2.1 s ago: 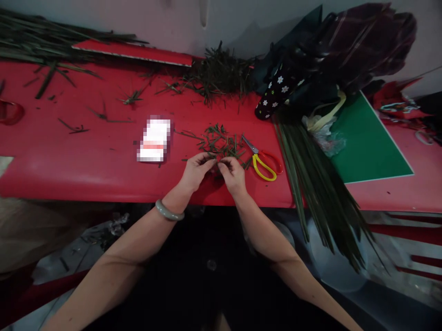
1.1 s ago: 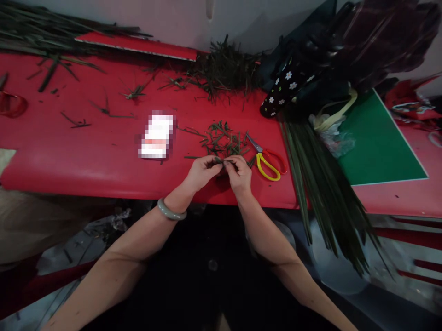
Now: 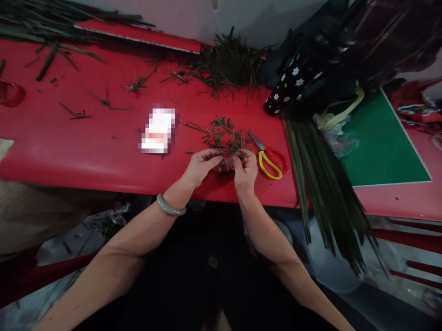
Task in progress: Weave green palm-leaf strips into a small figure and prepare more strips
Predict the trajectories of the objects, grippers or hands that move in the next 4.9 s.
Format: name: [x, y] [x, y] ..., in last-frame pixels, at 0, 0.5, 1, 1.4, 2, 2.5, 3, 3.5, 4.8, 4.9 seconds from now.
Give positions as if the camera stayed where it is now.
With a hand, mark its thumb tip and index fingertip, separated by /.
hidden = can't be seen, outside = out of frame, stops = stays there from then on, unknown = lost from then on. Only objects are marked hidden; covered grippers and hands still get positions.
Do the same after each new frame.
right hand: [235, 157]/[237, 152] [228, 160]/[223, 159] [229, 162]/[225, 161] [232, 158]/[230, 157] [233, 158]/[231, 159] [234, 156]/[233, 153] [230, 160]/[227, 156] [228, 161]/[226, 156] [230, 160]/[228, 157] [231, 160]/[229, 158]

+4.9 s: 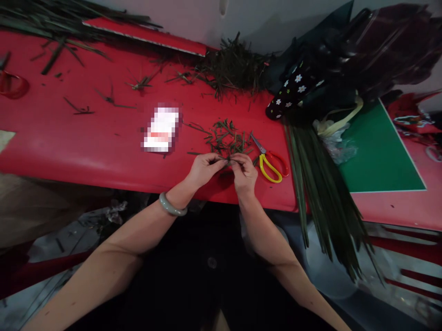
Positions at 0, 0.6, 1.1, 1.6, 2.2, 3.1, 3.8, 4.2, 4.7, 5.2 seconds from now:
left hand: [226, 162]/[225, 165] [222, 159]/[222, 161] [221, 158]/[220, 161] [223, 161]/[224, 160] [223, 161]/[226, 161] [224, 162]/[228, 161] [226, 166]/[225, 164] [226, 162]/[229, 156] [225, 160]/[227, 162] [220, 159]/[222, 160]

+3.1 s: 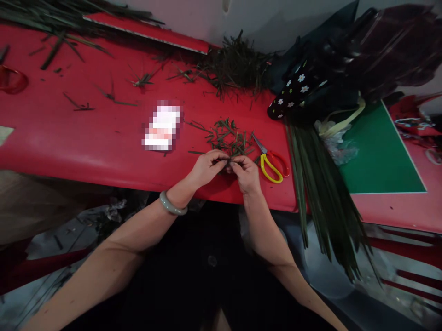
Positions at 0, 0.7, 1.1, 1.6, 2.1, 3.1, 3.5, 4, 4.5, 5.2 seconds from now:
left hand: [226, 162]/[230, 161] [227, 165]/[226, 163] [227, 161]/[230, 155] [226, 160]/[228, 161] [221, 158]/[224, 160] [226, 161]/[226, 157] [225, 157]/[226, 160] [220, 154]/[221, 157] [230, 167]/[231, 160] [231, 170]/[227, 164]

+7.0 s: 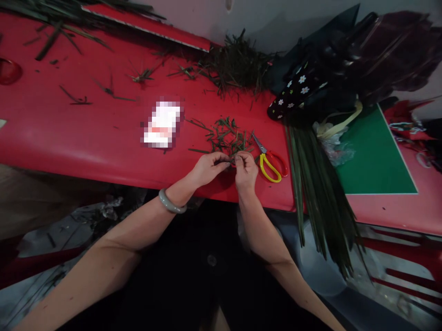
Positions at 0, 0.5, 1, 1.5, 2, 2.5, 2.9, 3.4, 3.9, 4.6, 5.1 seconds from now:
left hand: [229, 165]/[231, 163] [226, 160]/[226, 156] [226, 160]/[226, 162] [226, 159]/[227, 158] [226, 160]/[225, 161] [225, 157]/[227, 155] [228, 162]/[229, 160] [226, 160]/[227, 161] [221, 153]/[219, 159] [223, 157]/[229, 155] [223, 160]/[226, 155]
right hand: [238, 157]/[236, 157] [230, 160]/[228, 160] [231, 160]/[229, 160] [227, 161]/[225, 164] [228, 163]/[226, 166] [230, 161]/[227, 163] [232, 160]/[232, 158] [233, 159]/[231, 159] [243, 157]/[243, 156] [228, 161]/[227, 160] [230, 159]/[227, 159]

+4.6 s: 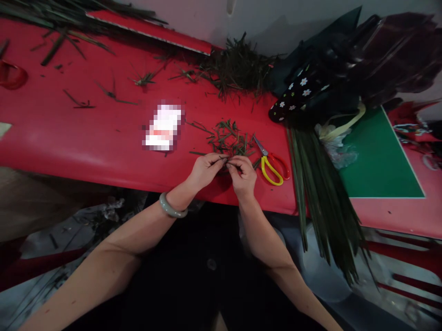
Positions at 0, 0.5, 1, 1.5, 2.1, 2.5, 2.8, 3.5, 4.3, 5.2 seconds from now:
left hand: [224, 160]/[230, 158] [224, 163]/[227, 158] [225, 161]/[225, 155] [227, 163]/[226, 158] [228, 164]/[228, 162] [228, 163]/[228, 165] [227, 162]/[226, 164] [228, 167]/[232, 161] [231, 169]/[228, 168] [232, 167]/[231, 164]

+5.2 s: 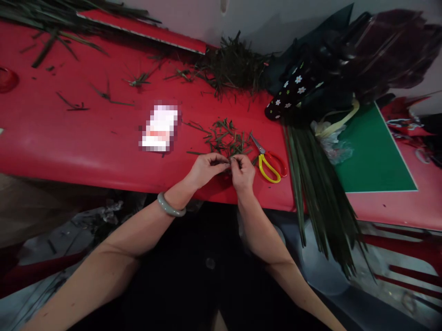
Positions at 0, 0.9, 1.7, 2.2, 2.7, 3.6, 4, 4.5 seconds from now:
small woven palm-leaf figure: [230, 162] [220, 159] [230, 163] [233, 155] [241, 127] [237, 124] [237, 122] [233, 125]
left hand: [229, 166]/[228, 163] [222, 157]/[224, 153] [230, 169]/[229, 162] [232, 156]/[228, 154] [242, 129]/[240, 127] [237, 126]/[235, 123] [235, 126]/[234, 124] [233, 130]/[232, 128]
right hand: [231, 159]/[230, 160] [267, 165]/[264, 159] [232, 164]/[228, 163] [254, 151]/[247, 148] [244, 133]/[239, 131] [239, 128]/[235, 130] [240, 126]/[238, 123] [237, 129]/[234, 130]

